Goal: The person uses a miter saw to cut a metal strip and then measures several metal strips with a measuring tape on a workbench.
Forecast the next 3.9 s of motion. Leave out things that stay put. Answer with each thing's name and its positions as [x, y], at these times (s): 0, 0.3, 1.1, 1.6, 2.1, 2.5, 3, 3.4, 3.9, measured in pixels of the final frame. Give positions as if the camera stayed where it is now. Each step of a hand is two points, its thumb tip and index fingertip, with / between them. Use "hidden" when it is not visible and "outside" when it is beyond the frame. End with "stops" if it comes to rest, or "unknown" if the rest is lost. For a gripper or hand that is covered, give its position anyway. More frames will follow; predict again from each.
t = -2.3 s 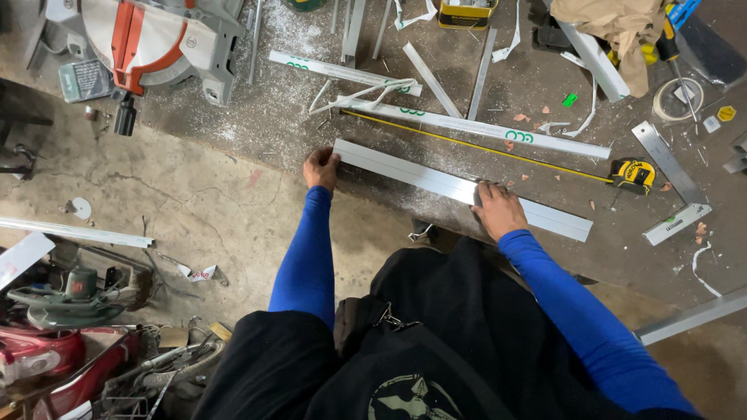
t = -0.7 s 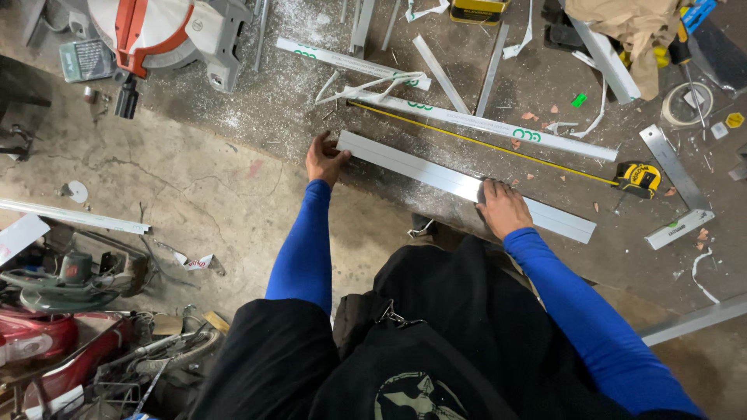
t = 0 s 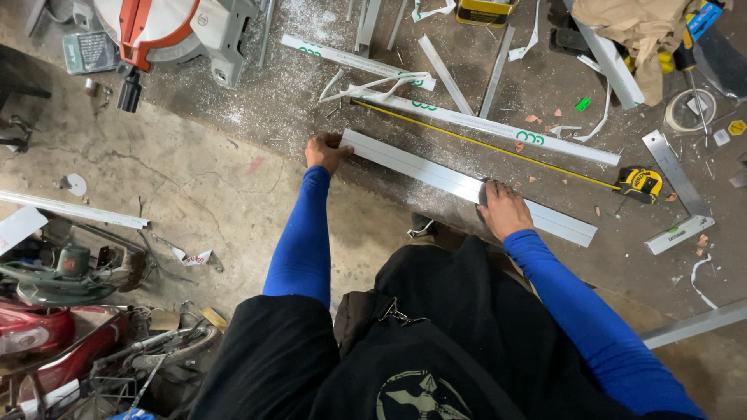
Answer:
left hand: [350, 148]/[340, 136] [349, 148]/[341, 136] [348, 146]/[334, 134] [348, 153]/[337, 149] [344, 148]/[337, 146] [346, 144]/[339, 142] [354, 154]/[342, 148] stops

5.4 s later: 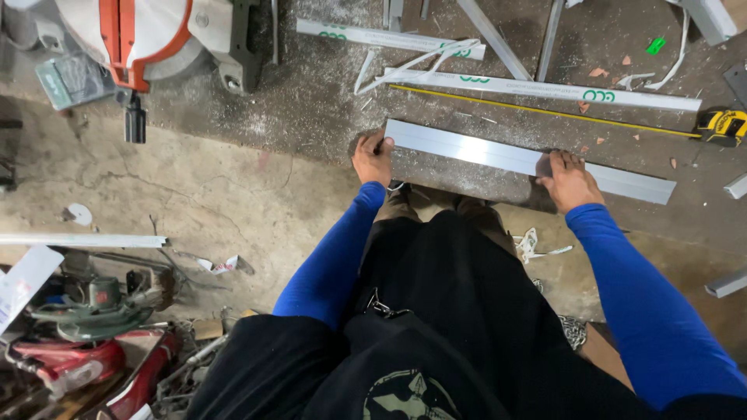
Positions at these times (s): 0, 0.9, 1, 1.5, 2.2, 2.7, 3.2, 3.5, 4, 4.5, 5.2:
pair of plain silver aluminum strips: [528, 161] [514, 148] [514, 147] [537, 151] [556, 152] [552, 151] [549, 149] [545, 149] [543, 150] [552, 149] [545, 146]
left hand: [392, 140]/[384, 131] [388, 131]/[360, 127] [394, 131]/[360, 122] [504, 159]/[511, 135] [511, 157]/[515, 134] [504, 158]/[511, 132] [505, 158]/[511, 133] [502, 159]/[510, 135] [502, 158]/[509, 135] [508, 155]/[513, 132] [493, 156]/[496, 131]
right hand: [541, 178]/[556, 151] [531, 157]/[533, 143] [527, 155]/[531, 140] [527, 159]/[537, 137] [591, 193]/[618, 148] [589, 197]/[616, 147] [584, 189]/[616, 144] [586, 179]/[622, 140] [598, 165]/[613, 145] [595, 163]/[611, 154] [601, 161]/[617, 143]

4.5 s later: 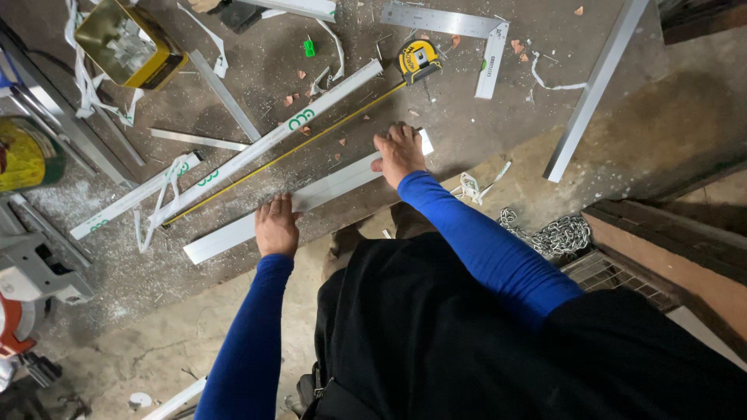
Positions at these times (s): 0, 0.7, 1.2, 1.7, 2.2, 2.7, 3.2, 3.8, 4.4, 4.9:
pair of plain silver aluminum strips: [312, 196] [311, 191] [292, 208] outside [421, 214] stops
pair of long aluminum strips with green logos: [271, 140] [271, 140] [271, 140] [271, 140] [271, 140] [243, 141] [310, 191] [319, 189] [316, 186] [301, 195]
left hand: [298, 212]/[286, 193] [302, 210]/[288, 190] [297, 207]/[300, 198] [321, 225]/[313, 208] [297, 240]/[286, 229] [254, 292]/[239, 283] [168, 269]/[158, 265] [205, 260]/[202, 261] [196, 269]/[191, 266] [185, 272]/[186, 271]
right hand: [374, 165]/[380, 149] [378, 159]/[378, 137] [361, 185]/[360, 156] [516, 115]/[553, 119] [425, 93]/[448, 82] [304, 127]/[296, 110] [371, 186]/[355, 171] [377, 182]/[368, 165] [365, 185]/[355, 161] [368, 179]/[358, 162]

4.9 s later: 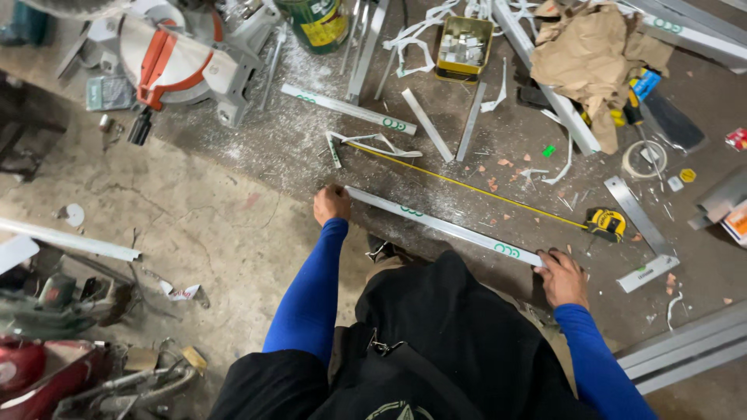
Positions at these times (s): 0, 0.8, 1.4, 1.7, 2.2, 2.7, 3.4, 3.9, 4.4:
pair of long aluminum strips with green logos: [449, 229] [456, 235] [460, 224] [456, 225] [462, 224] [465, 227] [469, 227] [466, 230] [459, 229]
yellow tape measure: [606, 223] [604, 218] [585, 268] [591, 277] [596, 288] [587, 282] [580, 273] [576, 280] [576, 287]
left hand: [342, 190]/[340, 190] [350, 196]/[343, 194] [349, 192]/[340, 186] [347, 188]/[339, 182] [333, 178]/[339, 183] [352, 182]/[338, 187] [353, 187]/[338, 188] [349, 180]/[340, 187] [347, 184]/[345, 185]
right hand: [536, 268]/[540, 251] [591, 236]/[600, 201] [570, 278]/[570, 246] [573, 281]/[577, 267] [583, 292]/[581, 282] [577, 286]/[575, 273] [565, 277]/[582, 252] [561, 280]/[580, 258] [563, 287]/[581, 263]

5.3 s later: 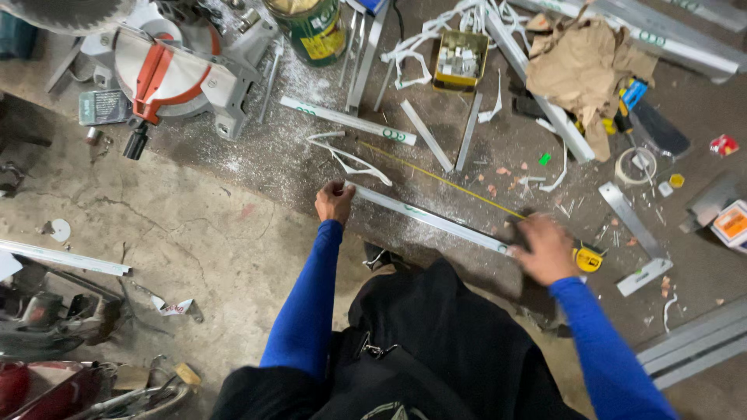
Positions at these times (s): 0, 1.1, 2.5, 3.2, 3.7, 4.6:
pair of long aluminum strips with green logos: [449, 226] [509, 184] [475, 162] [481, 158] [447, 137] [467, 174]
left hand: [351, 187]/[341, 185] [434, 120]/[425, 85] [406, 122]/[391, 90] [435, 137]/[421, 102] [441, 142]/[433, 122] [374, 102]/[361, 82]
right hand: [514, 252]/[524, 224] [543, 252]/[563, 231] [513, 232]/[529, 207] [512, 222]/[526, 197] [497, 220]/[518, 185] [519, 238]/[505, 226]

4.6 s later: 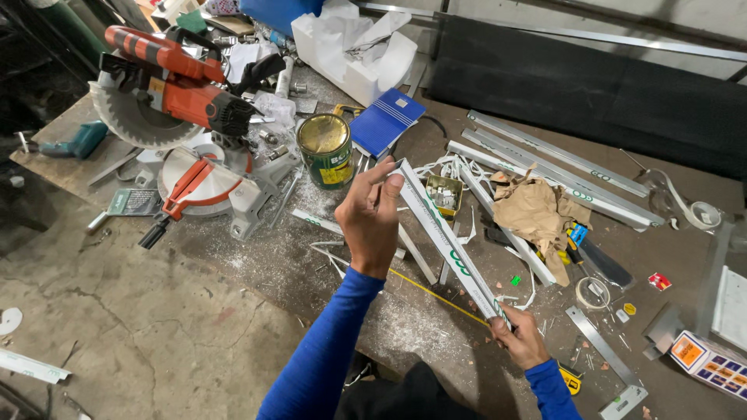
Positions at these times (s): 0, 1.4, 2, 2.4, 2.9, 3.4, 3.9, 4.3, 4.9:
pair of long aluminum strips with green logos: [453, 250] [453, 251] [433, 256] [426, 256] [410, 258] [421, 253] [425, 267] stops
left hand: [396, 177]/[388, 165] [383, 177]/[381, 175] [355, 189]/[352, 188] [348, 194]/[342, 192] [325, 199]/[322, 198] [343, 193]/[341, 187] [347, 206]/[344, 199] [348, 208]/[345, 204] [359, 218]/[348, 213]
right hand: [497, 321]/[485, 317] [496, 317]/[493, 317] [481, 315]/[477, 302] [476, 315]/[473, 295] [463, 308]/[464, 304] [469, 314]/[472, 300] [475, 327]/[485, 316] [475, 324]/[486, 316] [472, 330]/[481, 320]

